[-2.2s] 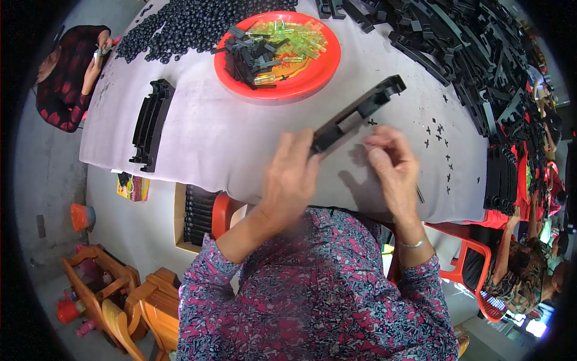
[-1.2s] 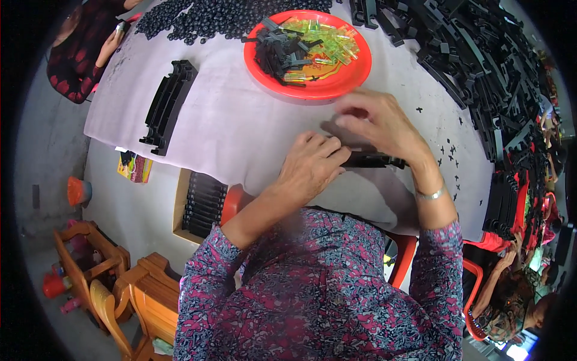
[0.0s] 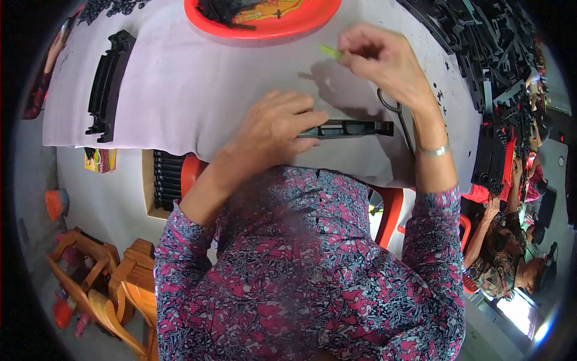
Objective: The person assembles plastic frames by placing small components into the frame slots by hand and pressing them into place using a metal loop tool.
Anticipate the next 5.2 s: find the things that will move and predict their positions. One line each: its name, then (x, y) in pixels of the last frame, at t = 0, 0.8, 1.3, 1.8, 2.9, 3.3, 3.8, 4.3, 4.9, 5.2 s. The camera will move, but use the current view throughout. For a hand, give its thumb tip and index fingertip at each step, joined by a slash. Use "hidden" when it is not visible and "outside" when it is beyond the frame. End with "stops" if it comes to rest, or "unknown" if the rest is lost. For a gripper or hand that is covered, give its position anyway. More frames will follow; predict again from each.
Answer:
small green translucent vial: (331, 52) (327, 128) (329, 128) (332, 128) (330, 129) (329, 129) (329, 129) (329, 132) (324, 129) (322, 126)
metal loop tool: (399, 113) (399, 113) (399, 113) (399, 113) (399, 113) (399, 113) (404, 117) (407, 115) (433, 131) (427, 127)
left hand: (312, 142)/(321, 120) (309, 143)/(320, 120) (312, 145)/(323, 119) (326, 132)/(330, 121) (320, 128)/(319, 120) (325, 128)/(324, 119) (319, 139)/(324, 117) (313, 144)/(320, 121) (311, 142)/(314, 118) (306, 141)/(308, 114)
right hand: (347, 60)/(344, 56) (344, 137)/(346, 132) (347, 136)/(347, 130) (341, 133)/(344, 127) (350, 130)/(354, 123) (348, 129)/(345, 121) (404, 118)/(409, 113) (401, 123)/(401, 120) (418, 107)/(406, 104) (417, 102)/(406, 101)

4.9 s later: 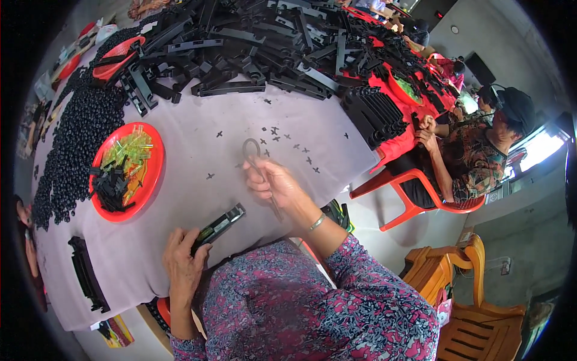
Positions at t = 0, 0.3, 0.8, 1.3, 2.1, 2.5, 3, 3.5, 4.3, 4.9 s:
metal loop tool: (260, 173) (262, 171) (260, 172) (260, 173) (213, 190) (195, 211) (185, 224) (208, 209) (198, 216) (182, 223)
right hand: (255, 160)/(247, 168) (258, 155)/(249, 163) (258, 156)/(248, 167) (259, 153)/(252, 169) (228, 143)/(236, 180) (209, 173)/(226, 203) (199, 190)/(221, 215) (222, 171)/(238, 201) (211, 178)/(227, 208) (192, 184)/(214, 210)

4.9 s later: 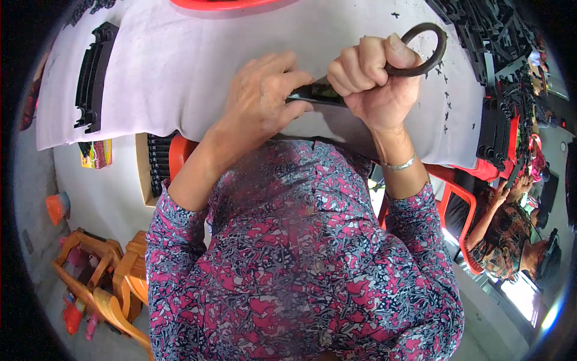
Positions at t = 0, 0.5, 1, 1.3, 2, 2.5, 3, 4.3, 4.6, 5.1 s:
metal loop tool: (379, 69) (431, 81) (396, 80) (385, 77) (415, 70) (433, 78) (439, 63) (362, 70) stops
small black cross piece: (366, 39) (366, 39) (366, 39) (366, 39) (366, 39) (366, 39) (366, 39) (361, 39) (375, 47) (390, 59)
left hand: (303, 105)/(305, 85) (303, 107)/(303, 85) (307, 107)/(306, 84) (306, 106)/(307, 85) (307, 103)/(307, 81) (305, 106)/(302, 83) (305, 105)/(304, 76) (230, 25)/(231, 65) (231, 27)/(231, 66) (234, 31)/(232, 67)
right hand: (398, 36)/(382, 83) (460, 59)/(434, 90) (435, 50)/(399, 93) (419, 43)/(389, 91) (439, 31)/(416, 73) (457, 49)/(435, 82) (442, 32)/(428, 55) (369, 42)/(370, 36) (377, 43)/(378, 41) (401, 20)/(403, 17)

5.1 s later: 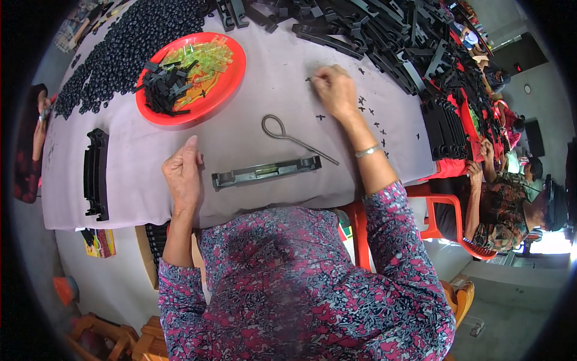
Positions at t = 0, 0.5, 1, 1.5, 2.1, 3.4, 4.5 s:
left hand: (192, 139)/(198, 166) (195, 139)/(198, 166) (194, 139)/(198, 165) (195, 139)/(198, 165) (196, 140)/(199, 166) (229, 143)/(225, 153) (373, 193)/(375, 195)
right hand: (318, 80)/(319, 76) (357, 91)/(358, 89) (304, 115)/(310, 108) (372, 95)/(375, 92) (363, 107)/(364, 103) (383, 147)/(389, 140) (383, 154)/(388, 151)

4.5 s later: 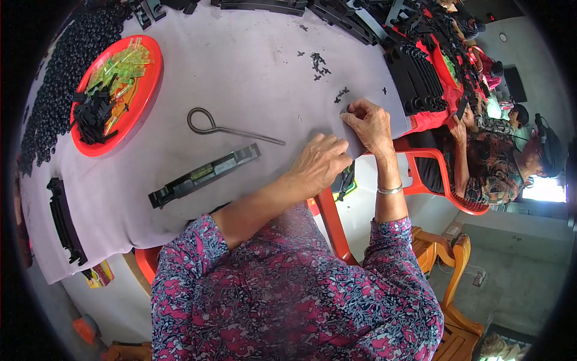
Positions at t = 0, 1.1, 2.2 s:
right hand: (345, 116)/(351, 112) (344, 121)/(349, 119) (340, 105)/(349, 90)

